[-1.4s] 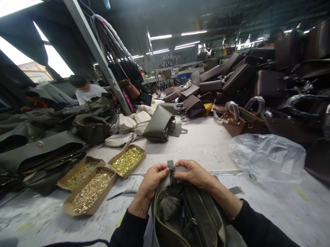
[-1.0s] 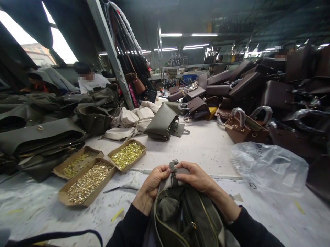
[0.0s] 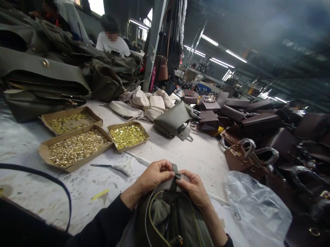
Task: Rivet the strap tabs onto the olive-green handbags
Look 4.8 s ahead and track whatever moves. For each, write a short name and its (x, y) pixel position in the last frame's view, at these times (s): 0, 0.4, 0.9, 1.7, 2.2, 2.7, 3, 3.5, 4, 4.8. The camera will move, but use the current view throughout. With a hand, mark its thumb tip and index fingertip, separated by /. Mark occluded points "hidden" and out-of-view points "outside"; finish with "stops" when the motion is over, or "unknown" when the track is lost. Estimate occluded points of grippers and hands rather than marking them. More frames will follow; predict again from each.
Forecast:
olive-green handbag with buckle strap tab: (169, 218) (166, 215) (178, 217) (180, 221) (180, 220) (182, 223) stops
awl with white wrapped handle: (113, 167) (113, 167) (119, 173) (163, 187) (152, 214) (161, 218) (154, 216) (156, 217) stops
left hand: (175, 176)/(170, 173) (173, 172)/(167, 175) (120, 170)/(117, 168) (178, 197)/(168, 187) (174, 201)/(167, 209) (187, 202)/(174, 205) (177, 197)/(168, 201) (178, 196)/(168, 200) (178, 196)/(172, 198) (176, 196)/(169, 192)
right hand: (174, 180)/(174, 177) (176, 183)/(173, 179) (181, 185)/(177, 182) (183, 180)/(179, 177) (180, 178)/(175, 177) stops

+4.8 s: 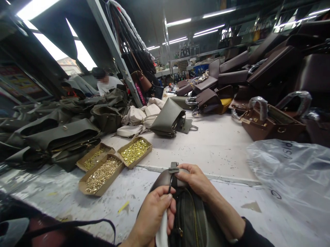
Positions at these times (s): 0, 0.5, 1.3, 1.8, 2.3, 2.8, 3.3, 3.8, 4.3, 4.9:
olive-green handbag with buckle strap tab: (188, 216) (187, 212) (186, 211) (185, 214) (185, 214) (184, 213) (184, 211) (183, 208) (184, 209) (184, 212)
awl with white wrapped handle: (164, 218) (163, 217) (159, 212) (161, 217) (159, 219) (162, 220) (160, 217) (156, 222) (153, 219) (155, 215)
left hand: (175, 193)/(174, 190) (174, 193)/(174, 192) (170, 192)/(173, 191) (172, 193)/(174, 192) (171, 195)/(173, 196) (171, 192)/(173, 192) (171, 192)/(173, 192) (170, 187)/(171, 185) (169, 189)/(172, 188) (168, 193)/(172, 195)

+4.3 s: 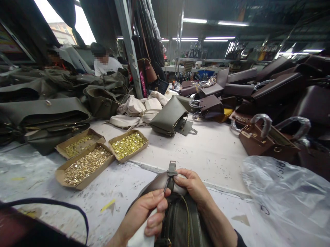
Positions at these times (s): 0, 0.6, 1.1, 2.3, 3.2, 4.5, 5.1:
olive-green handbag with buckle strap tab: (180, 218) (180, 221) (185, 226) (161, 241) (165, 227) (182, 225) (184, 224)
awl with white wrapped handle: (146, 226) (150, 223) (158, 225) (163, 201) hidden (206, 176) (186, 184)
left hand: (167, 193)/(169, 193) (168, 199)/(170, 201) (171, 194)/(170, 209) (162, 192)/(172, 189) (171, 186)/(172, 186) (174, 192)/(179, 181) (174, 193)/(178, 182)
right hand: (173, 177)/(172, 177) (172, 179)/(171, 178) (174, 182)/(174, 178) (178, 201)/(170, 198) (180, 183)/(174, 176) (203, 172)/(194, 165) (192, 187)/(196, 190)

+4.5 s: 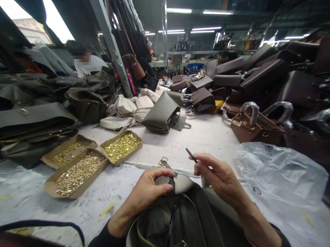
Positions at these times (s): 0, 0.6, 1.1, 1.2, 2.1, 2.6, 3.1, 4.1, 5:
olive-green handbag with buckle strap tab: (180, 218) (183, 217) (189, 213) (189, 213) (189, 214) (188, 214) (190, 215) (193, 223) (195, 222)
awl with white wrapped handle: (200, 168) (182, 179) (179, 177) (179, 177) (178, 176) (177, 178) (177, 181) (196, 153) (174, 184)
left hand: (171, 187)/(175, 177) (171, 189)/(174, 178) (172, 188)/(175, 175) (172, 189)/(175, 175) (171, 190)/(175, 177) (171, 192)/(175, 180) (171, 194)/(176, 181) (171, 197)/(176, 180) (169, 197)/(177, 180)
right hand: (196, 165)/(188, 159) (188, 181)/(192, 182) (189, 177)/(189, 181) (188, 175)/(188, 179) (184, 174)/(186, 177) (185, 177)/(184, 180) (184, 180)/(182, 184) (182, 184)/(183, 185) (181, 185)/(177, 186)

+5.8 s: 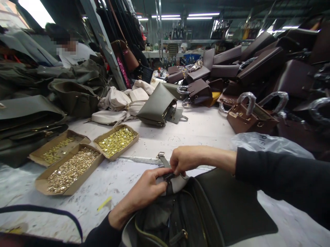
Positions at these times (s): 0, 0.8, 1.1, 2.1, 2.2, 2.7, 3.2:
olive-green handbag with buckle strap tab: (192, 209) (190, 212) (191, 212) (192, 215) (192, 216) (178, 225) (170, 227)
left hand: (166, 185)/(178, 169) (166, 186)/(178, 172) (166, 186)/(177, 173) (168, 184)/(177, 173) (168, 184)/(176, 173) (147, 193)/(157, 182) (128, 193)/(118, 191)
right hand: (179, 175)/(176, 177) (179, 176)/(175, 177) (179, 175)/(176, 176) (180, 175)/(176, 176) (182, 175)/(179, 176) (169, 160)/(162, 158) (132, 197)/(126, 187)

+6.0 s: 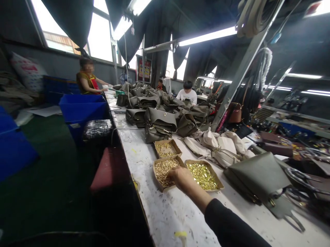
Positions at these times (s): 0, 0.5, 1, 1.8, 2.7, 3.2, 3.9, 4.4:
small gold rivet: hidden (172, 166) (218, 195) outside hidden hidden hidden hidden
right hand: (173, 176)/(169, 180) (175, 173)/(171, 173) (217, 198)/(214, 196) outside outside outside outside outside

